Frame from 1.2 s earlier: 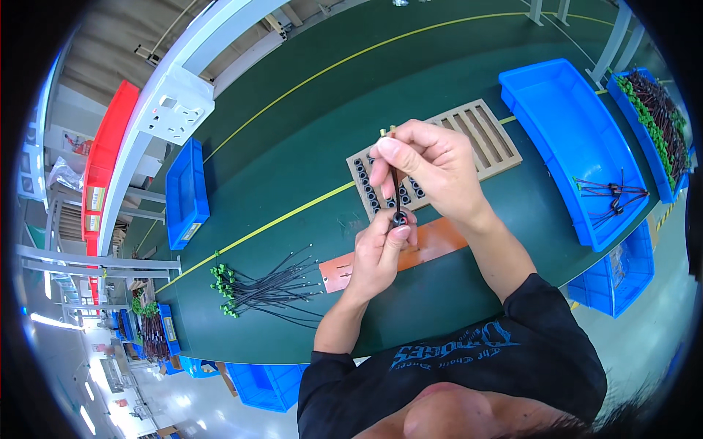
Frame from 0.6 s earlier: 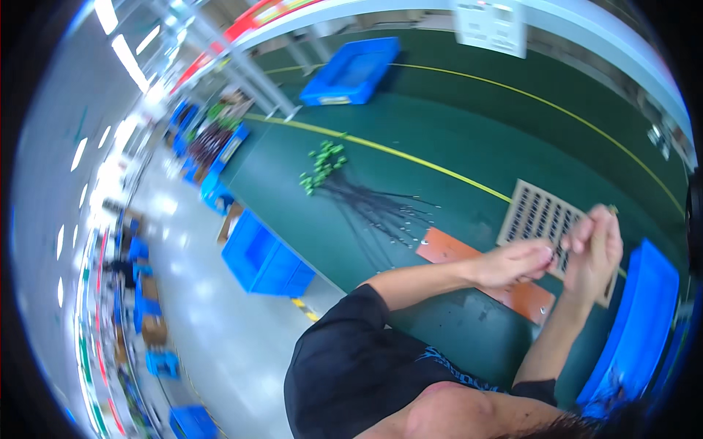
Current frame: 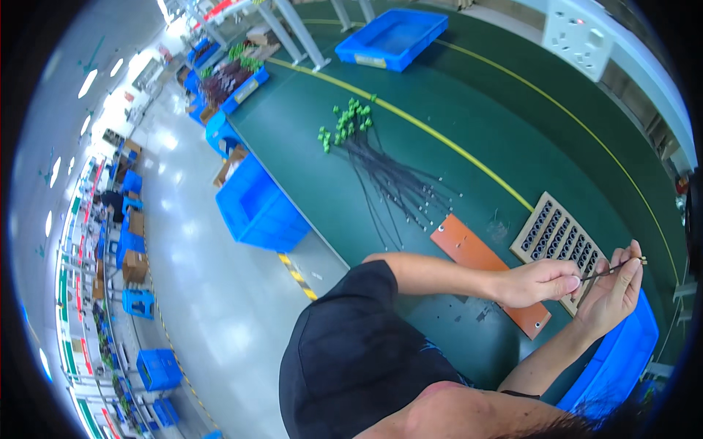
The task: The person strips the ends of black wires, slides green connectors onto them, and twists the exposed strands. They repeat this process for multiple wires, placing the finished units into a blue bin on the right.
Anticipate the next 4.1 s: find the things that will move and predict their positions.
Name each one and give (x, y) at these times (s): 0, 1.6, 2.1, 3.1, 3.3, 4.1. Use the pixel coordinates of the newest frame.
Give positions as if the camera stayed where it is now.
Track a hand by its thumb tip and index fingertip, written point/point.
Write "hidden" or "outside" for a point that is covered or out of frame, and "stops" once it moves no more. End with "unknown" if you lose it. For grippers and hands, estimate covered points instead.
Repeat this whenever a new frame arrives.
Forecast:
red and black wire pair with green connector: (593, 275) (569, 270) (567, 291) (588, 298) (579, 309) (577, 418)
small black cylindrical sleeve: hidden (556, 280) (581, 282) (606, 287) (597, 299) (582, 430)
left hand: (576, 284)/(570, 297) (559, 266)/(566, 288) (545, 312)/(555, 305) (520, 330)/(530, 328) (521, 331)/(541, 324) (499, 355)/(513, 359)
right hand: (637, 262)/(630, 244) (603, 240)/(586, 234) (630, 249)/(617, 243) (645, 268)/(636, 262) (620, 283)/(611, 283) (597, 433)/(588, 437)

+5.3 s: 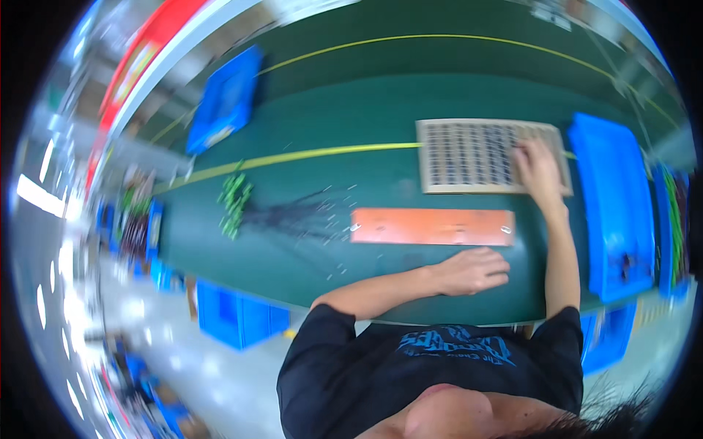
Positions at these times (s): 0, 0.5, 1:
left hand: (486, 284)/(497, 277) (307, 265)/(293, 256) (320, 309)/(320, 283)
right hand: (517, 154)/(520, 149) (514, 150)/(515, 147) (481, 308)/(479, 307)

